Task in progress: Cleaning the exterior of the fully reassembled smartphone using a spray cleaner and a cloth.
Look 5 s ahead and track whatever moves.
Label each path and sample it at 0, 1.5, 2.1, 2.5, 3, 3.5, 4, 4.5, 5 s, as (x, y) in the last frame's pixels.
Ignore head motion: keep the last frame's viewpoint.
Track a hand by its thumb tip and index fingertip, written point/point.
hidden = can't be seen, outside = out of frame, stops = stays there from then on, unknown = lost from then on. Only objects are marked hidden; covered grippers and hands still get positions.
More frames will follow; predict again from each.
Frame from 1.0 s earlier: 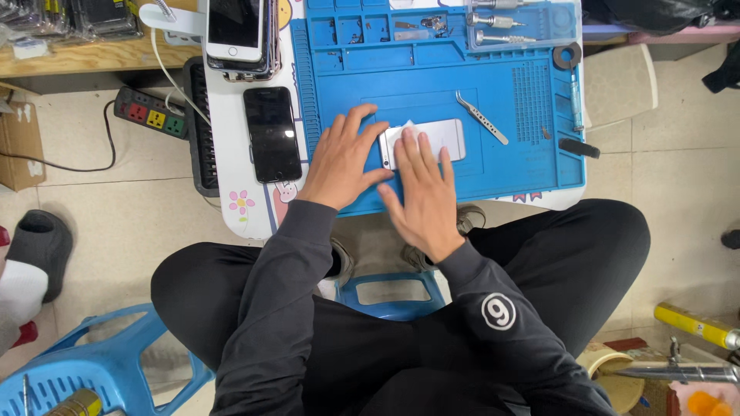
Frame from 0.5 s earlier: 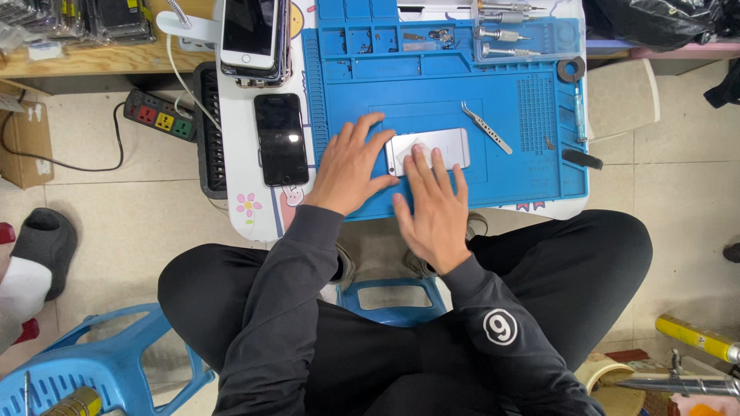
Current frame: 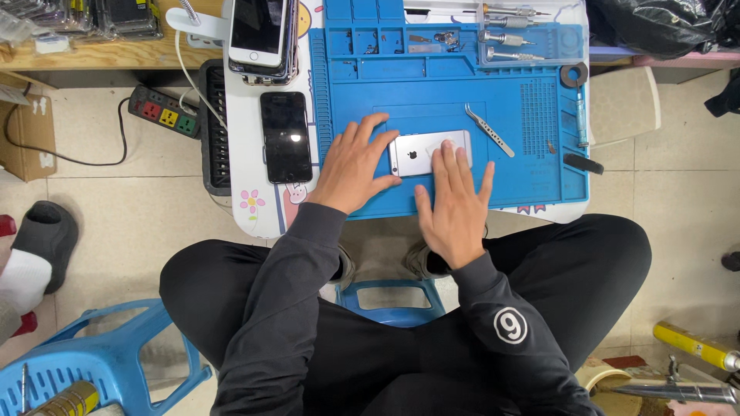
small white cloth: (443, 150) (459, 156) (463, 142) (469, 136) (470, 142) (459, 127) (461, 131) (466, 134) (439, 133)
right hand: (418, 185)/(435, 150) (423, 190)/(449, 157) (420, 177)/(452, 146) (428, 176)/(456, 141) (432, 182)/(461, 146) (424, 163)/(451, 127) (426, 170)/(453, 134) (430, 171)/(456, 138) (404, 173)/(430, 136)

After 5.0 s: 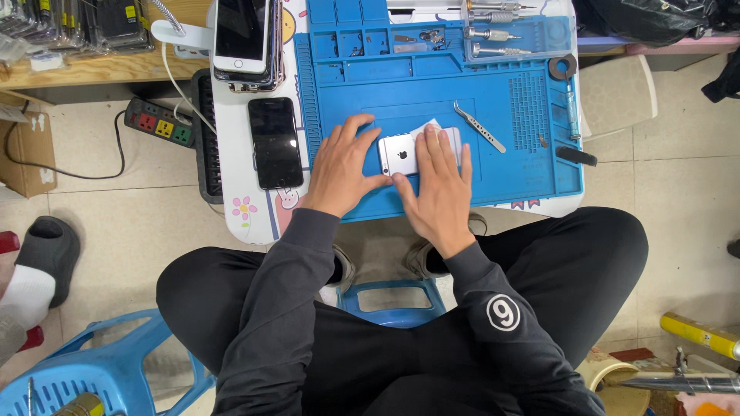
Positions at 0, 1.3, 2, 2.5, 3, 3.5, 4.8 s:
silver iPhone: (420, 151) (422, 151) (421, 152) (428, 156) (427, 163) (432, 162) (428, 157)
small white cloth: (428, 132) (459, 127) (413, 159) (418, 137) (444, 145) (474, 144) (458, 140)
left hand: (390, 180)/(377, 133) (391, 182)/(383, 137) (388, 180)/(384, 141) (390, 182)/(402, 134) (393, 180)/(410, 147) (393, 181)/(405, 161) (394, 178)/(393, 169)
right hand: (394, 173)/(419, 135) (428, 161)/(451, 128) (385, 211)/(404, 165) (388, 189)/(410, 141) (414, 183)/(438, 142) (435, 175)/(465, 138) (423, 173)/(446, 135)

